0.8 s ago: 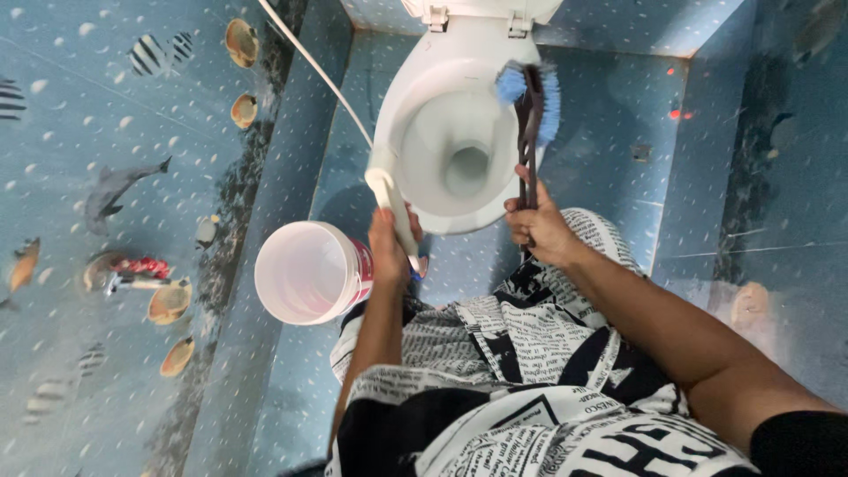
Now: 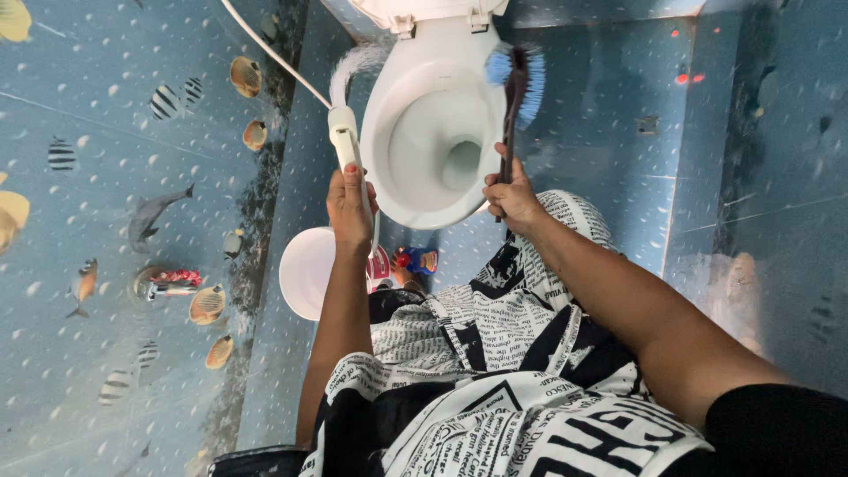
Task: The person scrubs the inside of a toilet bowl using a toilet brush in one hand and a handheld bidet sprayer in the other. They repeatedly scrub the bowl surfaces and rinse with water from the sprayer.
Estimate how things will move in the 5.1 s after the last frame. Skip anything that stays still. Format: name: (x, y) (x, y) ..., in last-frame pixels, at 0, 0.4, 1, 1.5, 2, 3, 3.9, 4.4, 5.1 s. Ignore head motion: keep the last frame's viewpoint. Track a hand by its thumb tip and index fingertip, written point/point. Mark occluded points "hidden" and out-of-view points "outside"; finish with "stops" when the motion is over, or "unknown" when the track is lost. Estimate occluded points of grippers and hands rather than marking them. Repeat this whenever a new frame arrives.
toilet brush with blue bristles: (511, 117) (493, 111) (492, 109) (494, 114) (495, 108) (501, 50) outside outside (503, 74)
white handheld bidet sprayer: (347, 148) (422, 158) (426, 156) (411, 158) (369, 116) (317, 158) (350, 185) (329, 150) (375, 187)
white toilet lid with seat: (431, 7) (431, 7) (431, 7) (431, 7) (431, 7) (431, 7) (431, 7) outside (390, 115)
left hand: (353, 166)/(370, 175) (420, 180)/(427, 195) (419, 182)/(432, 198) (405, 176)/(422, 191) (370, 133)/(393, 148) (296, 169)/(341, 174) (334, 204)/(358, 204) (358, 163)/(343, 157) (406, 207)/(396, 206)
right hand: (485, 196)/(497, 146) (477, 200)/(483, 149) (476, 200)/(485, 151) (475, 201)/(485, 152) (477, 200)/(487, 150) (528, 119)/(529, 79) outside outside (552, 133)/(545, 103)

